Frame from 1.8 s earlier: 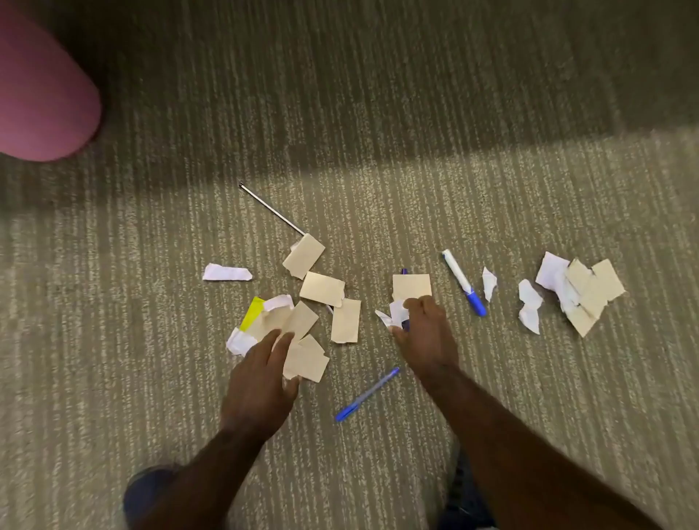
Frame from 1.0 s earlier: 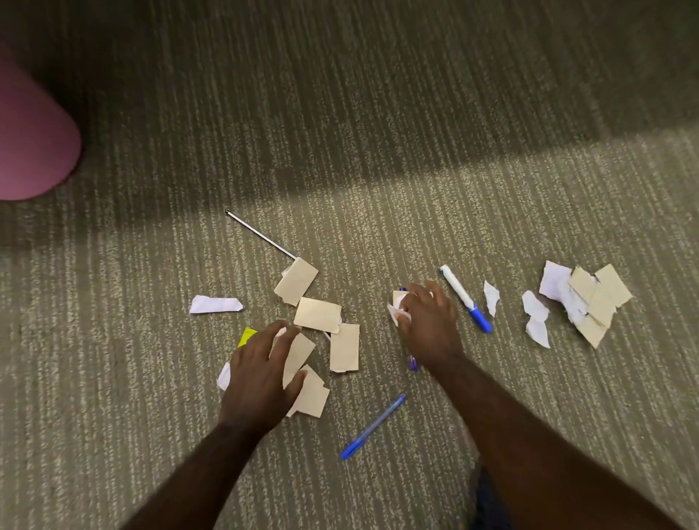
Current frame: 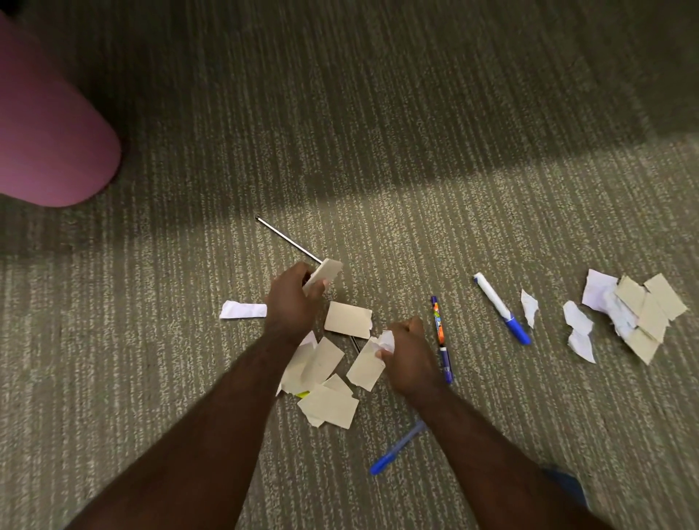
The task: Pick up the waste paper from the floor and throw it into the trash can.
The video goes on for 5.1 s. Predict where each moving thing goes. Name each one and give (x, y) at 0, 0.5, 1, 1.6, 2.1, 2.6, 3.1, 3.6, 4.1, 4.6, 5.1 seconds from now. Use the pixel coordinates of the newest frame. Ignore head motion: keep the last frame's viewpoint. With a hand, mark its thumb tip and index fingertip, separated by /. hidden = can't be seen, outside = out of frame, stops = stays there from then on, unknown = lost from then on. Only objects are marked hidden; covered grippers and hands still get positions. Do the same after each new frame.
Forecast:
bunch of brown and white paper scraps: (371, 360) (393, 365) (314, 387) (301, 376) (309, 375) (329, 386) (323, 393) (362, 427) (314, 362) outside outside
small bunch of brown paper scraps: (324, 274) (365, 328) (298, 328) (272, 383) (276, 395) (244, 327) (245, 312) (306, 350) (193, 329) outside outside
left hand: (323, 280)/(317, 278) (355, 332)/(358, 322) (302, 346)/(296, 309) (287, 397)/(277, 388) (290, 400)/(288, 407) (256, 340)/(233, 304) (247, 328)/(235, 319) (302, 364)/(301, 334) (197, 334)/(195, 311) outside outside
right hand: (380, 353)/(386, 337) (400, 358)/(404, 355) (326, 411)/(322, 396) (312, 389)/(312, 331) (325, 382)/(328, 364) (344, 388)/(336, 371) (338, 395)/(333, 378) (376, 425)/(376, 413) (320, 367)/(317, 350) outside outside

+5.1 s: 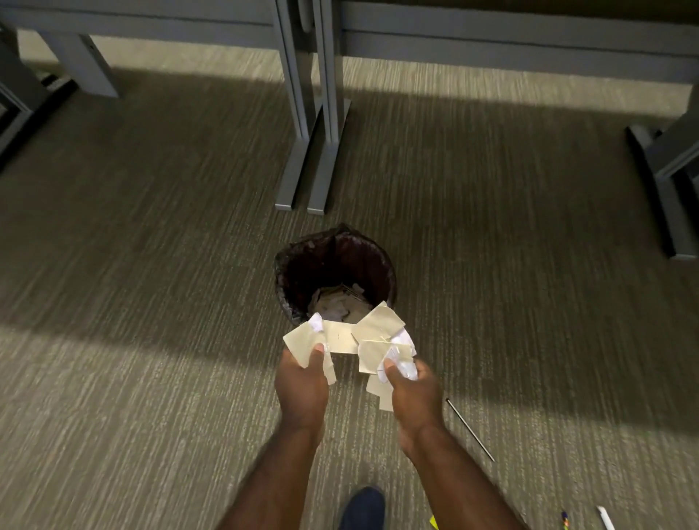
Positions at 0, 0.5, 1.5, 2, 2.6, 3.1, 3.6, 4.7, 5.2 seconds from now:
bunch of brown and white paper scraps: (386, 350) (347, 291) hidden hidden hidden hidden hidden hidden hidden
small bunch of brown paper scraps: (317, 341) (329, 292) hidden hidden hidden hidden hidden hidden hidden
left hand: (319, 342)/(311, 333) (324, 279)/(306, 278) outside outside outside outside outside outside outside
right hand: (385, 358)/(388, 356) (353, 283)/(358, 286) outside outside outside outside outside outside outside

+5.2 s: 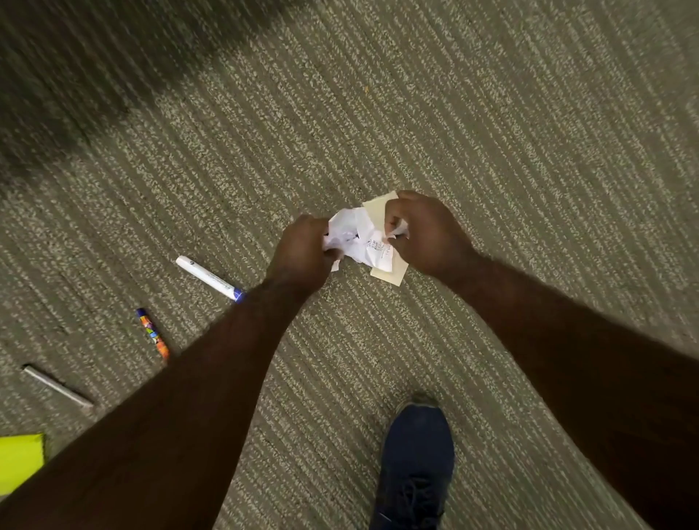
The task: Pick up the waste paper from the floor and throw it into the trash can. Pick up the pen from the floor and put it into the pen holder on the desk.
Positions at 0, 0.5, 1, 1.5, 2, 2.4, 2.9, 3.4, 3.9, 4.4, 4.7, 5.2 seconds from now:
pile of brown and white paper scraps: (380, 240) (405, 275) (390, 269) (384, 277) (388, 280) (348, 315) hidden hidden hidden hidden hidden hidden
crumpled white paper scraps: (341, 235) (316, 288) (368, 275) (317, 335) (255, 368) (184, 397) hidden hidden hidden hidden hidden hidden
left hand: (338, 253)/(330, 235) (319, 297)/(315, 282) (345, 266)/(364, 256) (314, 341)/(326, 319) (263, 370)/(265, 347) (183, 414)/(192, 383) unknown
right hand: (399, 243)/(396, 237) (418, 283)/(417, 250) (388, 273)/(382, 261) (390, 280)/(386, 256) (382, 287)/(392, 247) (335, 312)/(361, 291) unknown

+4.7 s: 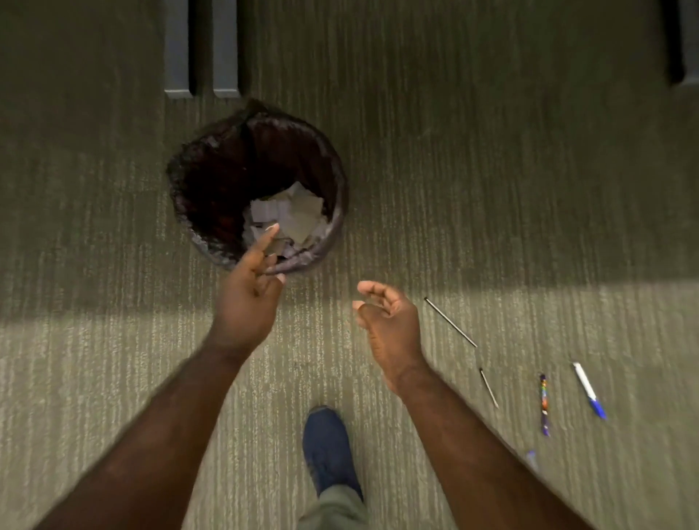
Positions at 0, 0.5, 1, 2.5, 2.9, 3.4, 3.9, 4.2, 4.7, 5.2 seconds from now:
long silver pencil: (451, 322) (451, 322) (451, 322) (449, 321) (450, 326) (612, 395) hidden hidden hidden hidden
short silver pencil: (488, 387) (488, 387) (488, 387) (464, 324) (464, 323) (636, 408) hidden hidden hidden hidden
blue ballpoint pen: (532, 459) (532, 459) (532, 459) (559, 394) (560, 399) outside hidden hidden hidden hidden
multicolored pen: (544, 404) (544, 404) (544, 404) (547, 392) (550, 417) outside hidden hidden hidden hidden
left hand: (280, 277)/(274, 225) (444, 426)/(462, 399) (454, 453)/(463, 429) (471, 332)/(448, 331) (466, 331)/(451, 338) (649, 417)/(664, 439) unknown
right hand: (358, 306)/(359, 287) (556, 453)/(554, 438) (544, 458)/(540, 449) (545, 394)/(556, 401) (558, 402)/(556, 408) outside unknown

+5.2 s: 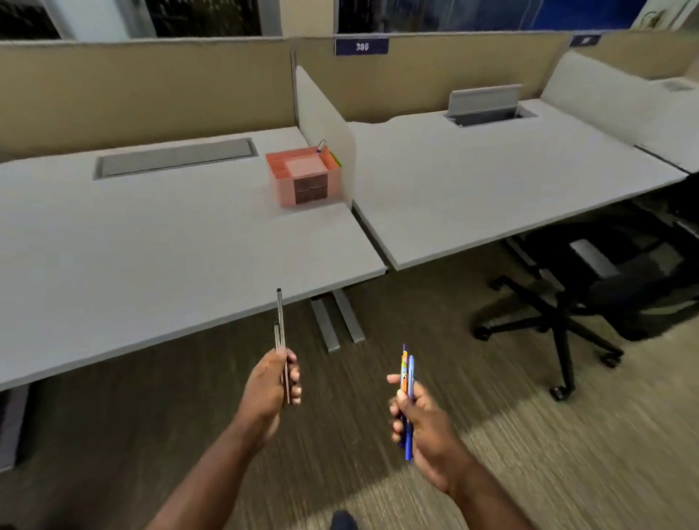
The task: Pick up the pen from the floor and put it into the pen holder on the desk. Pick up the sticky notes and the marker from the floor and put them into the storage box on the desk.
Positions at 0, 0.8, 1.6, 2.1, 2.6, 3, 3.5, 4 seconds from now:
long silver pencil: (282, 330) (264, 198) (259, 160) (272, 163) stops
short silver pencil: (276, 340) (262, 202) (252, 158) (268, 159) hidden hidden hidden hidden
blue ballpoint pen: (410, 408) (333, 203) (283, 172) (287, 164) (276, 173) stops
multicolored pen: (404, 380) (323, 195) (288, 176) (289, 167) stops
left hand: (285, 352)/(299, 364) (263, 211)/(278, 213) (244, 158)/(248, 160) (262, 154)/(260, 152) (272, 167)/(261, 136) (247, 191)/(227, 166) (230, 337)/(180, 329) outside
right hand: (396, 398)/(384, 384) (325, 200)/(319, 200) (286, 172)/(290, 166) (284, 167)/(287, 164) (279, 171)/(290, 146) (281, 205)/(281, 172) (264, 295)/(231, 264) (247, 527)/outside

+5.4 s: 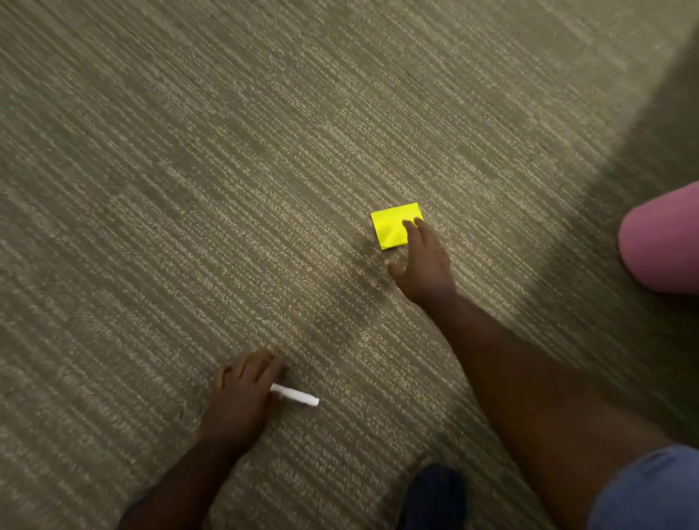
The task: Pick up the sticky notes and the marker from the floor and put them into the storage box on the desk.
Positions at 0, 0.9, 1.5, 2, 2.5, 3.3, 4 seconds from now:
white marker with blue cap: (291, 394) (332, 144) hidden hidden hidden hidden hidden
yellow sticky note pad: (396, 225) (423, 165) hidden hidden hidden hidden hidden
left hand: (272, 399)/(280, 365) (306, 162)/(302, 150) unknown
right hand: (388, 264)/(411, 223) (446, 148)/(446, 155) unknown

